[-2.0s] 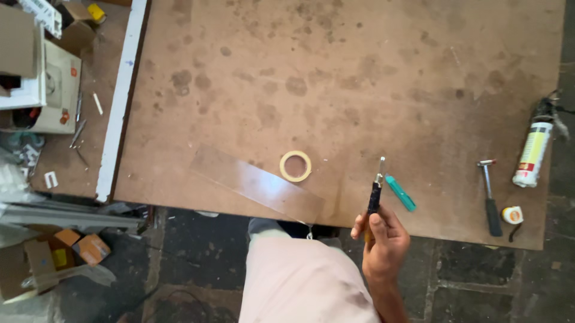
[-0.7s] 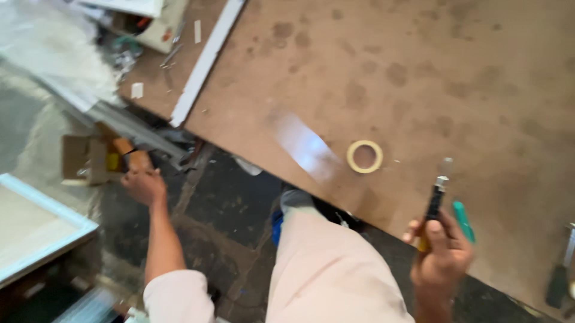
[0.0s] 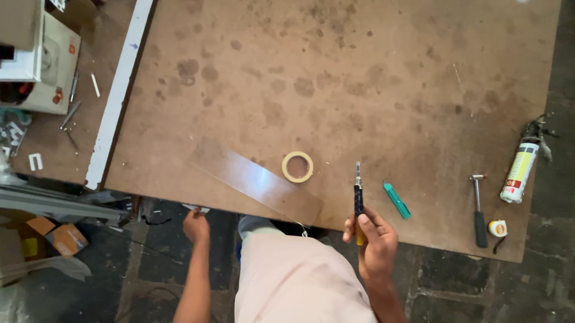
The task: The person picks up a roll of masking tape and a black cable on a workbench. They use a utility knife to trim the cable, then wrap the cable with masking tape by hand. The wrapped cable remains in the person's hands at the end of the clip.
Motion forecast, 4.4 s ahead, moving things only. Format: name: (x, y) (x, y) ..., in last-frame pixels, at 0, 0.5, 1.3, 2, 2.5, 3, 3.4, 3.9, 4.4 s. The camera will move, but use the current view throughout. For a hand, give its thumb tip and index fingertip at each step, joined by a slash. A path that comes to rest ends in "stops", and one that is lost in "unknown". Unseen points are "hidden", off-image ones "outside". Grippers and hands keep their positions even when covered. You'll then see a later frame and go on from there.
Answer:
black and yellow glass cutter: (358, 202) (288, 190) (276, 170) (311, 172) (315, 177) (331, 198) stops
roll of masking tape: (297, 167) (297, 167) (332, 177) (365, 203) (366, 226) (365, 216) (362, 216) (359, 211) (331, 231)
left hand: (202, 202)/(202, 202) (290, 190)/(296, 192) (282, 168)/(279, 186) (304, 161)/(312, 185) (328, 179)/(316, 189) (346, 209)/(340, 205) (341, 204)/(338, 202) (337, 204)/(334, 205) (338, 205)/(333, 206)
right hand: (362, 217)/(355, 205) (294, 205)/(289, 199) (330, 165)/(342, 155) (372, 217)/(370, 217) (383, 245)/(361, 230) (364, 237)/(354, 220) (355, 236)/(350, 219) (349, 234)/(348, 218) (328, 228)/(332, 207)

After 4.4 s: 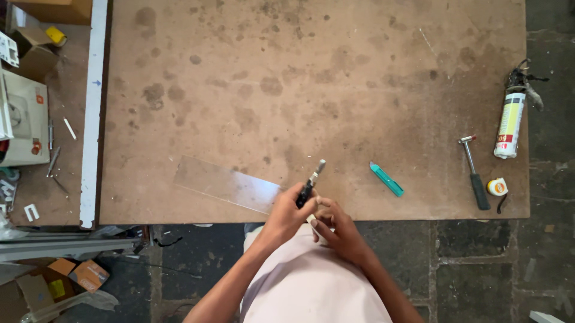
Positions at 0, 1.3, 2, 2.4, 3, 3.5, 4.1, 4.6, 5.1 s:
black and yellow glass cutter: (305, 192) (309, 209) (310, 203) (310, 204) (307, 207) (307, 207) (304, 208) (306, 211) (316, 217)
roll of masking tape: (316, 226) (322, 219) (323, 211) (324, 210) (319, 208) (318, 209) (311, 209) (313, 210) (322, 219)
left hand: (316, 199)/(313, 201) (322, 218)/(315, 209) (313, 205)/(306, 186) (315, 206)/(306, 186) (316, 203)/(305, 188) (315, 203)/(307, 186) (309, 207)/(296, 186) (312, 206)/(306, 191) (322, 218)/(313, 185)
right hand: (314, 223)/(315, 201) (325, 217)/(322, 212) (326, 204)/(325, 201) (327, 204)/(325, 201) (322, 205)/(322, 203) (318, 208)/(320, 207) (314, 210)/(315, 208) (314, 213)/(316, 209) (324, 219)/(322, 209)

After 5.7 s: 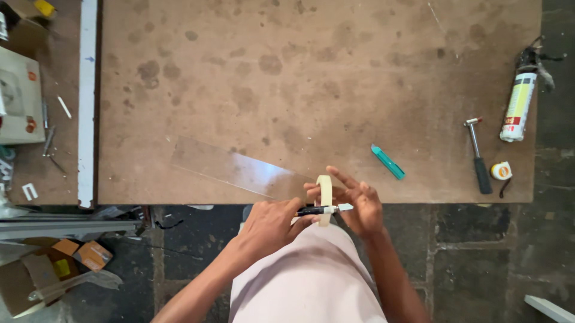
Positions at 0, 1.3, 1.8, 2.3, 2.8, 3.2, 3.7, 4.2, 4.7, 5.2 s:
black and yellow glass cutter: (311, 211) (312, 238) (312, 230) (314, 217) (314, 167) (314, 158) (303, 143) (296, 147) (312, 164) (320, 192)
roll of masking tape: (324, 199) (336, 191) (338, 184) (339, 194) (345, 214) (334, 191) (329, 181) (331, 196) (322, 176) (316, 170)
left hand: (315, 219)/(304, 208) (323, 246)/(298, 245) (323, 236)/(298, 239) (325, 217)/(306, 225) (315, 168)/(302, 177) (312, 164)/(292, 154) (297, 150)/(284, 132) (292, 151)/(283, 135) (316, 170)/(307, 161) (318, 194)/(311, 188)
right hand: (365, 184)/(329, 169) (341, 190)/(339, 185) (343, 190)/(343, 189) (344, 219)/(347, 215) (376, 263)/(374, 201) (359, 186)/(340, 158) (337, 165)/(327, 163) (336, 171)/(325, 172) (327, 162)/(314, 168) (323, 186)/(324, 158)

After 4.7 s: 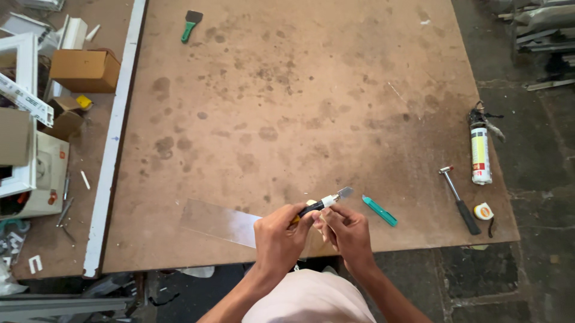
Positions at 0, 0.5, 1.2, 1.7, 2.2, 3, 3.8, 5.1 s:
black and yellow glass cutter: (314, 208) (322, 234) (322, 243) (310, 197) (313, 196) (313, 196) (326, 248) (300, 183)
roll of masking tape: (323, 222) (316, 218) (325, 201) (334, 229) (333, 228) (324, 220) (325, 210) (323, 227)
left hand: (317, 213)/(309, 206) (321, 235)/(314, 232) (323, 249)/(317, 252) (308, 205)/(303, 193) (291, 198)/(310, 187) (304, 200)/(305, 187) (330, 253)/(327, 247) (283, 189)/(298, 174)
right hand: (325, 209)/(315, 216) (324, 231)/(323, 207) (340, 191)/(324, 176) (382, 268)/(358, 205) (338, 205)/(322, 209) (326, 206)/(317, 209) (344, 194)/(318, 181) (325, 201)/(309, 206)

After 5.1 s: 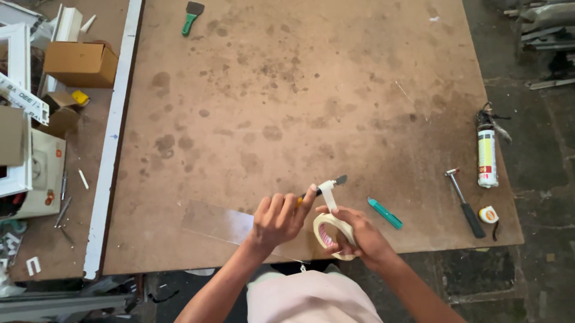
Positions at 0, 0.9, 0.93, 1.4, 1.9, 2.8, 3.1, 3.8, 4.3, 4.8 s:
black and yellow glass cutter: (313, 192) (315, 189) (316, 188) (328, 214) (334, 256) (307, 187) (329, 180) (323, 179) (333, 229) (338, 247)
roll of masking tape: (334, 236) (339, 242) (340, 242) (332, 220) (333, 210) (335, 236) (350, 219) (332, 215) (327, 208) (330, 203)
left hand: (295, 197)/(311, 183) (301, 195)/(310, 180) (302, 195)/(311, 180) (331, 220)/(325, 205) (336, 261)/(329, 257) (304, 194)/(300, 179) (305, 178)/(324, 167) (306, 178)/(318, 165) (327, 238)/(328, 222) (335, 254)/(329, 243)
right hand: (337, 210)/(319, 213) (345, 213)/(332, 227) (346, 212)/(333, 227) (335, 210)/(325, 216) (337, 186)/(319, 179) (351, 310)/(350, 296) (397, 211)/(352, 212) (337, 190)/(324, 197) (340, 217)/(321, 182) (343, 192)/(318, 177)

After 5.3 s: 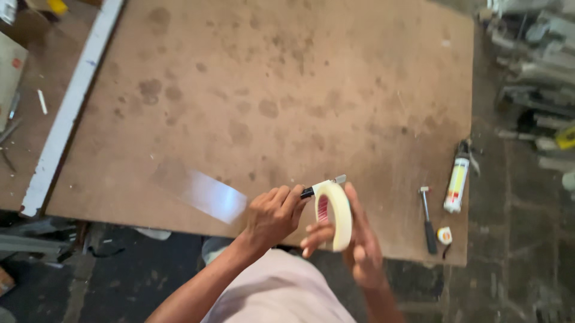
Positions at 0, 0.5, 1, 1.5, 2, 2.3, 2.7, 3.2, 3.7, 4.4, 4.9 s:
black and yellow glass cutter: (307, 192) (315, 181) (310, 176) (317, 189) (318, 237) (315, 233) (311, 197) (317, 183) (311, 186) (322, 231) (317, 229)
roll of masking tape: (333, 215) (320, 216) (315, 223) (315, 225) (318, 205) (321, 194) (337, 189) (327, 215) (313, 214) (312, 203) (326, 185)
left hand: (304, 200)/(299, 188) (298, 180)/(311, 168) (289, 180)/(306, 166) (305, 197)/(312, 183) (316, 240)/(312, 229) (311, 239)/(310, 231) (311, 202)/(301, 203) (314, 190)/(311, 178) (310, 188)/(302, 181) (315, 236)/(315, 225) (314, 235)/(310, 227)
right hand: (364, 253)/(349, 190) (331, 206)/(320, 190) (324, 199)/(309, 207) (323, 203)/(309, 204) (340, 209)/(317, 172) (334, 176)/(312, 164) (356, 223)/(349, 161) (344, 199)/(336, 183) (322, 200)/(313, 200) (342, 205)/(316, 180) (364, 178)/(333, 158)

